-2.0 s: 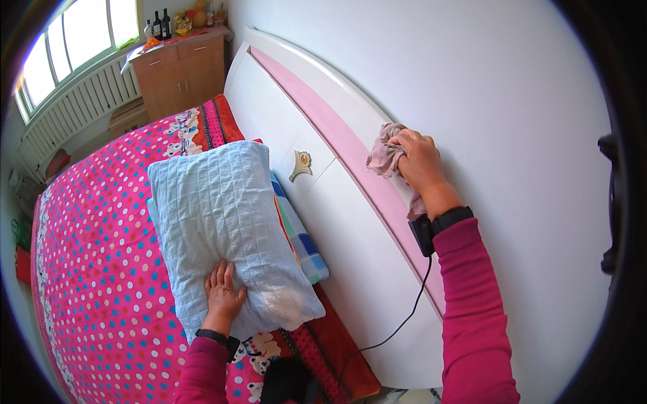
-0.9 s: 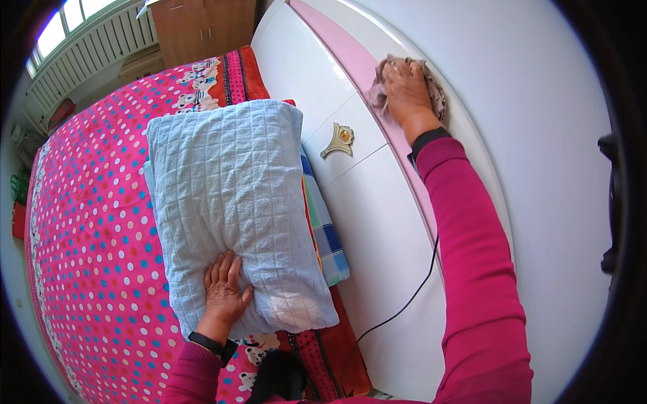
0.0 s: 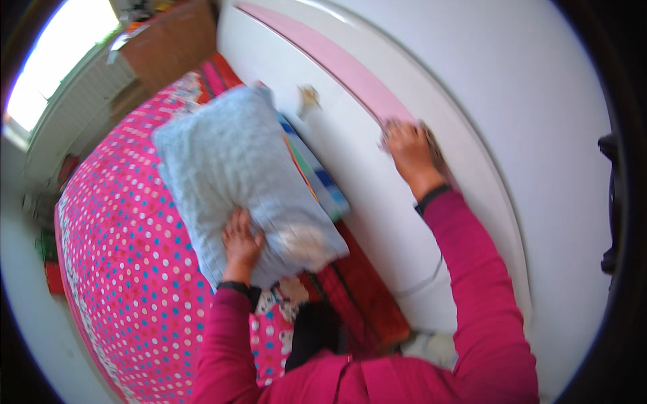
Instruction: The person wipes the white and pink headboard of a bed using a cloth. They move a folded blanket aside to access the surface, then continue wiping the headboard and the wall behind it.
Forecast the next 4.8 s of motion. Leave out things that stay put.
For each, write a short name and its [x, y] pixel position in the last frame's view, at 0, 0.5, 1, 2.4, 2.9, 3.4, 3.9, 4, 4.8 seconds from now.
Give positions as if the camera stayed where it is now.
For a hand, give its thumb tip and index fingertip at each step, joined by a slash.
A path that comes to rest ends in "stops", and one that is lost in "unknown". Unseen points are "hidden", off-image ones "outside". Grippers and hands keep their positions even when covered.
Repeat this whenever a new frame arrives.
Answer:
crumpled pale pink cloth: [414, 141] [446, 218] [469, 278] [454, 296] [456, 291] [449, 310] [443, 337] [439, 346] [424, 376]
left hand: [259, 234]/[245, 210] [244, 221]/[230, 198] [250, 253]/[245, 230] outside outside outside [312, 360]/[307, 344] [329, 347]/[325, 330] [375, 352]/[381, 344]
right hand: [388, 144]/[390, 124] [444, 231]/[443, 228] [464, 290]/[467, 285] [455, 305]/[454, 302] [460, 301]/[457, 296] [457, 312]/[453, 312] [454, 337]/[451, 335] [455, 348]/[452, 347] [443, 381]/[439, 377]

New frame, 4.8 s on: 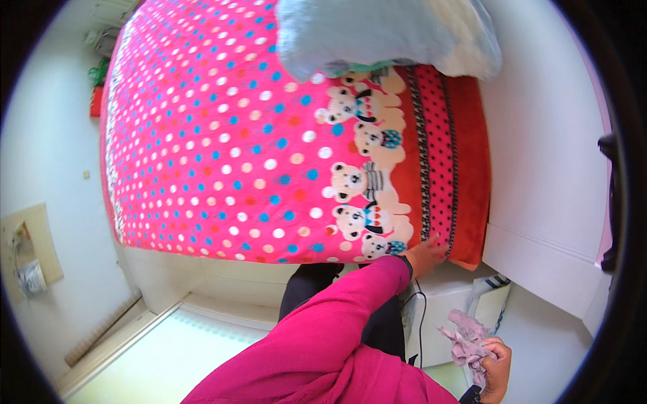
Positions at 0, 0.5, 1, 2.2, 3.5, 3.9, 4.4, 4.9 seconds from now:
crumpled pale pink cloth: [468, 341] [411, 269] [138, 277] [134, 346] [102, 289] [81, 242] [72, 211] [65, 152]
left hand: [422, 272]/[431, 267] [345, 275]/[341, 228] [163, 312]/[135, 268] [131, 349]/[132, 344] [99, 288]/[99, 286] [79, 243]/[79, 240] [69, 209]/[71, 207] [64, 150]/[66, 147]
right hand: [483, 362]/[481, 354] [436, 287]/[424, 269] [145, 290]/[145, 275] [108, 274]/[112, 275] [86, 243]/[89, 242] [85, 233]/[87, 232] [80, 181]/[82, 179] [82, 151]/[84, 149]

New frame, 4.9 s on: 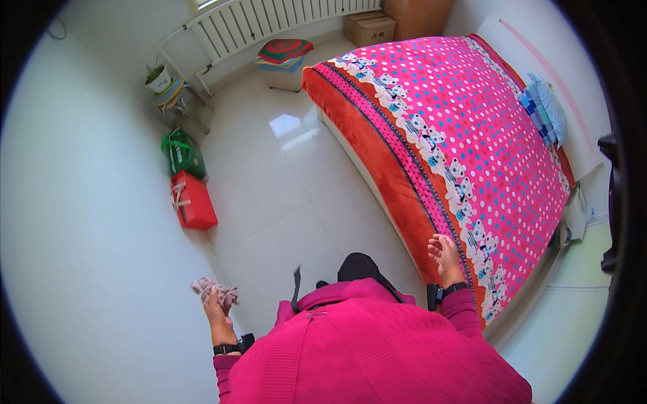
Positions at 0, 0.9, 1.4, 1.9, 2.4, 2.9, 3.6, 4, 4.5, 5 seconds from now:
crumpled pale pink cloth: [215, 294] [182, 154] [236, 46] [269, 22] [332, 7] outside outside outside [470, 0] [498, 9]
left hand: [213, 288]/[210, 282] [177, 146]/[176, 148] [234, 44]/[236, 42] [273, 20]/[275, 21] [333, 4]/[335, 7] outside outside outside [465, 1]/outside [466, 6]/[468, 7]
right hand: [443, 236]/[435, 236] [362, 96]/[359, 97] [354, 73]/[352, 75] [360, 67]/[361, 70] [361, 42]/[360, 46] [388, 20]/[388, 23] [440, 5]/[443, 10] outside [472, 0]/[474, 2] [497, 10]/[499, 8]

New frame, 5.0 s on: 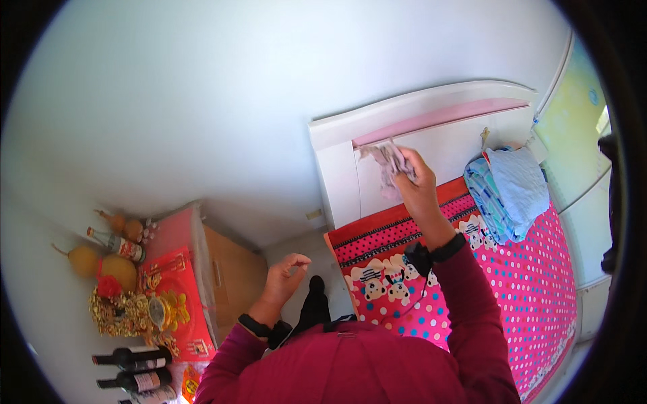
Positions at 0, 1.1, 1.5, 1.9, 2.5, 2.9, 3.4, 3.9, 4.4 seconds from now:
crumpled pale pink cloth: [390, 165] [350, 114] [381, 105] [426, 95] [470, 90] [487, 89] [494, 88] [484, 89] [465, 94]
left hand: [305, 267]/[308, 262] [323, 144]/[329, 134] [335, 139]/[339, 123] [325, 145]/[325, 129] [321, 150]/[318, 138] [317, 151]/[316, 141] [316, 149]/[315, 139] [319, 150]/[319, 137] [331, 145]/[330, 132]
right hand: [398, 176]/[392, 157] [340, 134]/[340, 122] [368, 118]/[370, 111] [417, 104]/[419, 97] [466, 91]/[469, 87] [485, 87]/[487, 86] [494, 87]/[495, 87] [480, 88]/[482, 87] [458, 92]/[461, 90]

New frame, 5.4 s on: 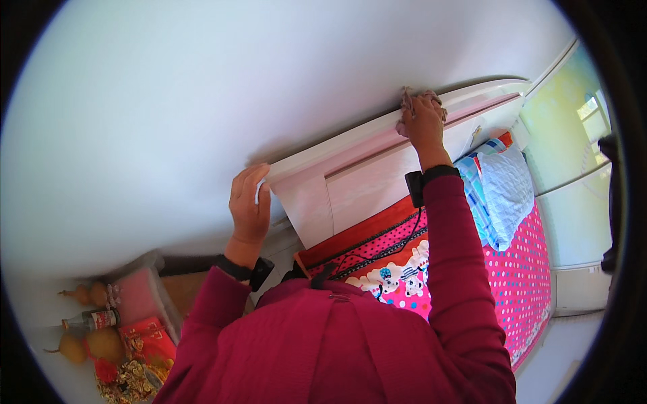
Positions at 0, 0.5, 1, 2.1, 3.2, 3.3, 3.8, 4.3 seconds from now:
crumpled pale pink cloth: [419, 109] [391, 120] [346, 143] [277, 168] [339, 144] [346, 142] [387, 125] [405, 118]
left hand: [264, 183]/[267, 170] [240, 235]/[243, 228] [210, 234]/[213, 227] [216, 212]/[220, 207] [281, 180]/[291, 164] [286, 178]/[297, 160] [294, 178]/[303, 149] [297, 181]/[304, 149]
right hand: [405, 110]/[409, 100] [384, 123]/[384, 110] [341, 153]/[336, 136] [263, 197]/[262, 187] [330, 175]/[326, 154] [337, 172]/[334, 150] [380, 152]/[383, 133] [404, 129]/[406, 119]

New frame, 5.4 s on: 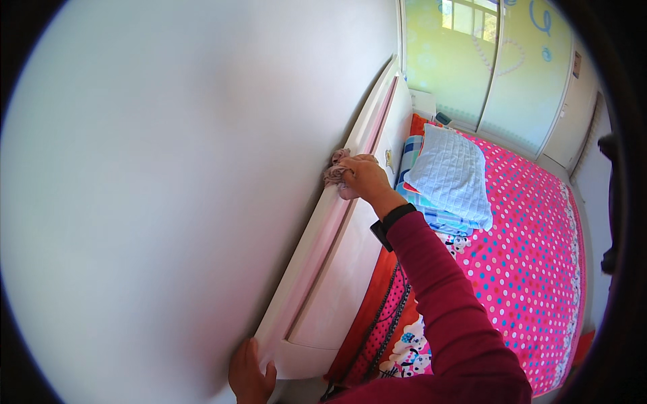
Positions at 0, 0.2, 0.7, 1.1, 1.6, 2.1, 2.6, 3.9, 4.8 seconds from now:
crumpled pale pink cloth: [341, 172] [344, 165] [350, 144] [357, 127] [362, 114] [365, 106] [369, 102] [365, 121] [349, 157]
left hand: [270, 362]/[252, 341] [271, 364]/[251, 343] [268, 369]/[247, 349] [266, 374]/[244, 354] [260, 377]/[243, 358] [265, 380]/[244, 360] [265, 386]/[246, 366] [271, 368]/[254, 346] [272, 357]/[256, 335]
right hand: [347, 170]/[342, 166] [350, 162]/[345, 159] [357, 143]/[354, 138] [364, 125]/[361, 123] [368, 111]/[366, 109] [372, 104]/[369, 102] [377, 103]/[372, 98] [370, 131]/[361, 123] [356, 178]/[343, 160]

